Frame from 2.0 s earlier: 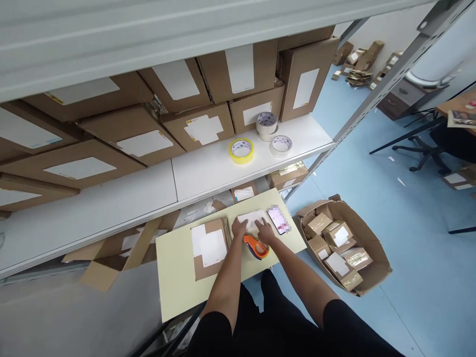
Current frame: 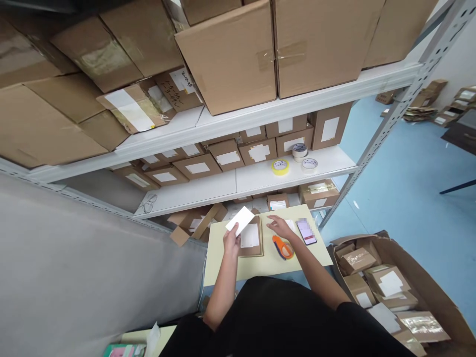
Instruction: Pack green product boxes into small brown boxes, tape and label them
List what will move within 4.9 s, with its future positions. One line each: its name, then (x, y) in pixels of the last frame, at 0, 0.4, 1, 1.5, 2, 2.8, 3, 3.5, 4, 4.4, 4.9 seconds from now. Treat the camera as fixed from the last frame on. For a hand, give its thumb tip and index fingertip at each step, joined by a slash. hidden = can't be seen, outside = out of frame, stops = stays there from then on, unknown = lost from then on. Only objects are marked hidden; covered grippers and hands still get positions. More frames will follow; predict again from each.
white shipping label: (240, 220) (261, 222) (256, 212) (260, 215) (265, 224) (252, 225) (243, 227) (186, 238) (156, 251) (196, 240) (230, 242)
left hand: (238, 221)/(237, 222) (264, 230)/(263, 229) (259, 221)/(258, 220) (263, 223)/(252, 213) (270, 229)/(273, 226) (251, 232)/(254, 231) (240, 233)/(243, 237) (181, 239)/(188, 241) (153, 258)/(159, 256) (199, 255)/(201, 252) (228, 247)/(225, 250)
right hand: (266, 225)/(264, 219) (266, 218)/(267, 220) (272, 224)/(272, 227) (273, 225)/(272, 228) (271, 226)/(270, 230) (251, 230)/(254, 234) (243, 232)/(247, 236) (220, 227)/(225, 226) (185, 231)/(189, 230) (195, 245)/(202, 249) (230, 246)/(234, 252)

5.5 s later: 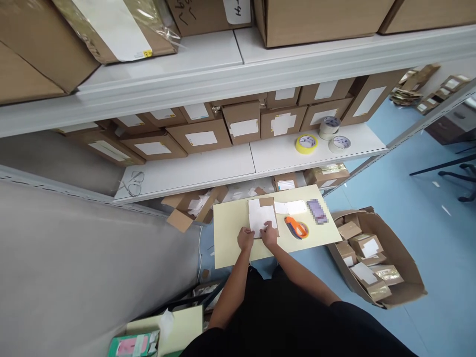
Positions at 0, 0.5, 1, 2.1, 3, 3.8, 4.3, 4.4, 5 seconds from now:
small taped brown box: (263, 216) (263, 216) (263, 218) (249, 215) (340, 234) (410, 262) (391, 257) stops
left hand: (252, 233)/(250, 232) (252, 233)/(250, 232) (251, 234)/(245, 234) (241, 236)/(235, 226) (354, 250)/(351, 240) (444, 271)/(447, 266) (388, 237)/(389, 228) (365, 229)/(365, 219) (276, 226)/(274, 216)
right hand: (263, 230)/(264, 225) (264, 231)/(263, 227) (261, 232)/(267, 226) (253, 233)/(253, 231) (370, 267)/(366, 267) outside (397, 244)/(394, 233) (374, 234)/(371, 223) (295, 230)/(293, 220)

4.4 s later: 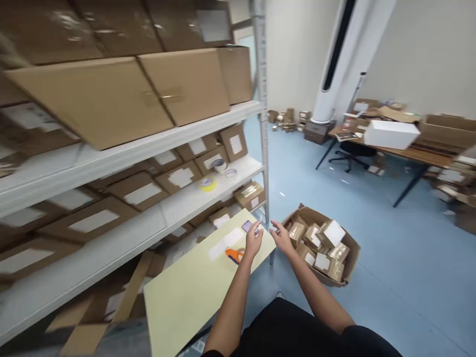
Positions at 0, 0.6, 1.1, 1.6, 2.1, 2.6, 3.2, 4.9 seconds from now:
orange and blue tape dispenser: (234, 256) (232, 256) (241, 256) (234, 258) (196, 263) (168, 268) (188, 234) (185, 207)
left hand: (263, 229)/(262, 221) (201, 269)/(199, 260) (214, 286)/(214, 280) (201, 293)/(200, 288) (159, 278)/(165, 267) (142, 283)/(153, 277) (147, 243)/(158, 238) outside
right hand: (270, 230)/(269, 222) (226, 262)/(224, 252) (241, 269)/(239, 261) (231, 265)/(233, 261) (188, 280)/(195, 268) (168, 279)/(175, 270) (189, 243)/(193, 237) (161, 321)/(150, 317)

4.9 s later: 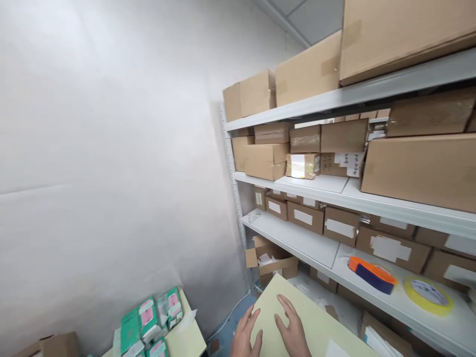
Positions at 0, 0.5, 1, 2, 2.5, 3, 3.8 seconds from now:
green product box: (149, 317) (149, 317) (149, 317) (149, 317) (149, 317) (152, 322) (162, 314)
right hand: (277, 313)/(276, 297) outside outside (162, 334)/(166, 314) (160, 328)/(166, 318) (150, 329)/(159, 322) (160, 329)/(167, 316)

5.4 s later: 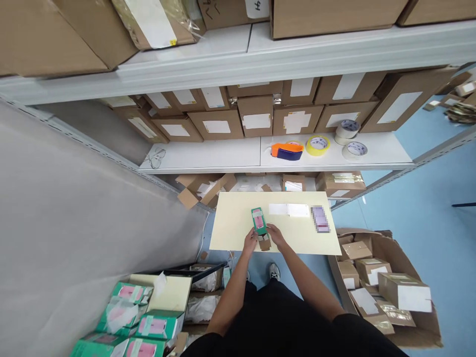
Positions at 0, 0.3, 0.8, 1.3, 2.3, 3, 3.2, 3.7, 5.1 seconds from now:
green product box: (259, 222) (255, 221) (249, 211) (242, 216) (246, 216) (252, 217) (253, 219) (251, 219) (253, 238)
pink tumbler with metal rim: hidden hidden hidden hidden (245, 215) (253, 214) (251, 214) (247, 205) (265, 238)
right hand: (265, 229)/(264, 225) (255, 223)/(255, 212) (255, 214)/(257, 205) (245, 210)/(248, 202) (251, 216)/(255, 209) (251, 219)/(253, 214) (249, 218)/(254, 211) (248, 200)/(257, 194) (262, 267)/(277, 217)

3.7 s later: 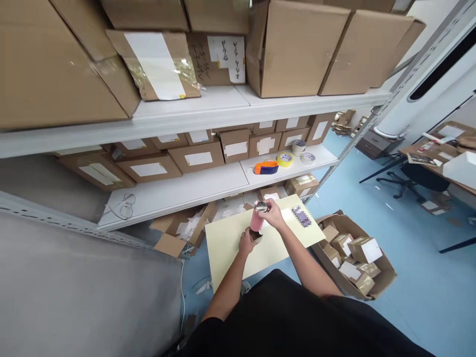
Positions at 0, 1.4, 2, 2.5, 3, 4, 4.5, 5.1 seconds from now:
green product box: (254, 236) (277, 240) (277, 240) hidden hidden (259, 232) (258, 231) (255, 232)
pink tumbler with metal rim: (258, 217) (291, 232) (290, 224) (283, 220) (270, 224) (255, 225) (256, 228) (255, 232)
left hand: (260, 242)/(251, 227) (293, 221)/(265, 200) (294, 218)/(265, 198) (288, 217)/(260, 197) (273, 219)/(257, 205) (256, 224)/(240, 214) (261, 231)/(253, 223) (250, 232)/(242, 227)
right hand: (258, 212)/(263, 205) (300, 254)/(290, 214) (297, 248)/(293, 208) (289, 241)/(284, 206) (274, 241)/(271, 212) (263, 228)/(263, 234) (264, 228)/(265, 233) (262, 230)/(261, 235)

